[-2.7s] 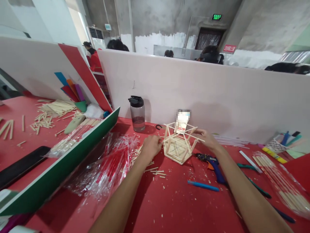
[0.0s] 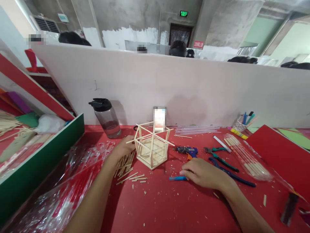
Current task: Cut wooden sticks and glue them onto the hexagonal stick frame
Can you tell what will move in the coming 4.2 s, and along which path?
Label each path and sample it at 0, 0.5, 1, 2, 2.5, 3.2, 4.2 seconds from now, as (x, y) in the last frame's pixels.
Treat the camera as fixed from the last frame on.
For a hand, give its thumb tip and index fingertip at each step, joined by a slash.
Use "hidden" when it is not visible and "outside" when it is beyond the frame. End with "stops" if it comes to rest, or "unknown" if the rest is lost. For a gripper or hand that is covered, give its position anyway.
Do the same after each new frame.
hexagonal wooden stick frame: (152, 146) (153, 146) (153, 145) (160, 147) stops
right hand: (183, 172)/(186, 180) (168, 158)/(167, 154) (166, 154)/(166, 155) (174, 148)/(175, 150) stops

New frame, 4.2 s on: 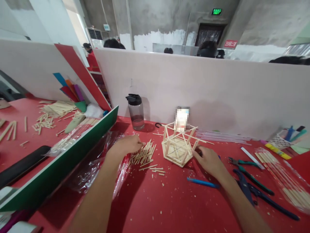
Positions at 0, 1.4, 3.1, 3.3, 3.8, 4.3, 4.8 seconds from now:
left hand: (142, 147)/(137, 150) (165, 131)/(165, 131) (161, 159)/(162, 155) (161, 152)/(159, 154) (173, 168)/(168, 164) (162, 160)/(160, 164) (137, 145)/(131, 147)
right hand: (193, 150)/(193, 153) (192, 150)/(192, 154) (191, 154)/(191, 158) (190, 154)/(188, 156) (188, 155)/(187, 156) stops

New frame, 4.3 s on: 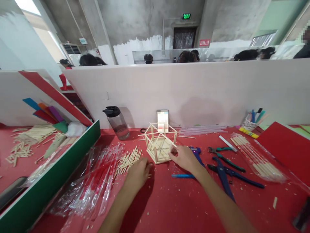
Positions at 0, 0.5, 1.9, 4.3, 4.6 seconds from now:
left hand: (148, 163)/(147, 167) (117, 154)/(113, 157) (137, 157)/(140, 156) (137, 155)/(142, 156) (144, 154)/(145, 155)
right hand: (170, 153)/(171, 155) (169, 154)/(169, 155) (182, 167)/(185, 175) (160, 156)/(161, 153) (161, 156)/(162, 158)

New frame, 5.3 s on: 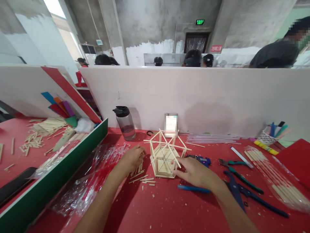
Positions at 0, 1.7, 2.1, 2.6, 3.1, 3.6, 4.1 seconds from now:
long wooden stick: hidden hidden hidden (251, 156) (208, 198) (169, 206) (160, 204)
clear and red plastic chopstick wrapper: hidden hidden hidden (252, 158) (210, 199) (169, 206) (157, 199)
right hand: (175, 171)/(175, 171) (255, 171)/(256, 169) unknown

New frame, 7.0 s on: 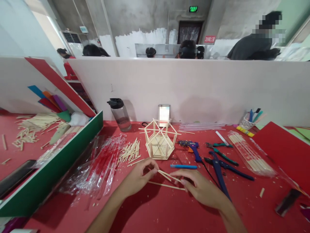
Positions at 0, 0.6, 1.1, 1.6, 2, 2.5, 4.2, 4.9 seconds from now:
long wooden stick: (172, 178) (169, 177) (173, 188) (173, 186) (163, 172) (162, 169) hidden hidden
short wooden stick: (164, 175) (163, 169) (161, 169) (160, 169) (158, 167) (158, 166) hidden hidden
left hand: (158, 168)/(158, 171) (160, 163)/(157, 162) (157, 161)/(154, 161) (156, 160)/(154, 160) (154, 159)/(152, 159) (154, 162)/(155, 157) (160, 173)/(164, 178) (163, 174)/(166, 181)
right hand: (182, 180)/(171, 175) (170, 175)/(163, 168) (164, 178)/(158, 166) (166, 172)/(160, 167) (161, 172)/(158, 168) (163, 171)/(159, 171) (174, 174)/(166, 178) (177, 175)/(173, 178)

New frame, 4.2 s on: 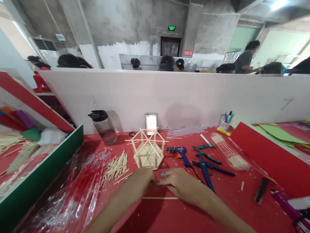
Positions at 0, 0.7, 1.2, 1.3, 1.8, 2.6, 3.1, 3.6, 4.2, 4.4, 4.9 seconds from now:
long wooden stick: hidden hidden (181, 163) (181, 161) (174, 166) (173, 164) (173, 163) (173, 166) (171, 163) stops
short wooden stick: hidden hidden hidden hidden (166, 187) (167, 183) (167, 184) (167, 183) (166, 181) stops
large dark blue cutters: (206, 168) (206, 168) (206, 168) (206, 168) (206, 168) (206, 168) (206, 168) (206, 168) (204, 167) (201, 166) (181, 172)
left hand: (150, 186)/(155, 190) (154, 185)/(158, 193) (172, 183)/(169, 189) (175, 183)/(170, 188) (175, 180)/(170, 190) (176, 181)/(172, 187) (177, 182)/(172, 187) (176, 182)/(171, 189) (174, 180)/(170, 186) stops
right hand: (165, 184)/(157, 189) (168, 184)/(164, 188) (172, 175)/(172, 175) (170, 172)/(170, 172) (168, 174)/(170, 175) (168, 172)/(170, 170) (169, 172)/(171, 167) (182, 164)/(182, 157) (205, 170)/(206, 162) (202, 169)/(197, 163) (185, 175)/(178, 172)

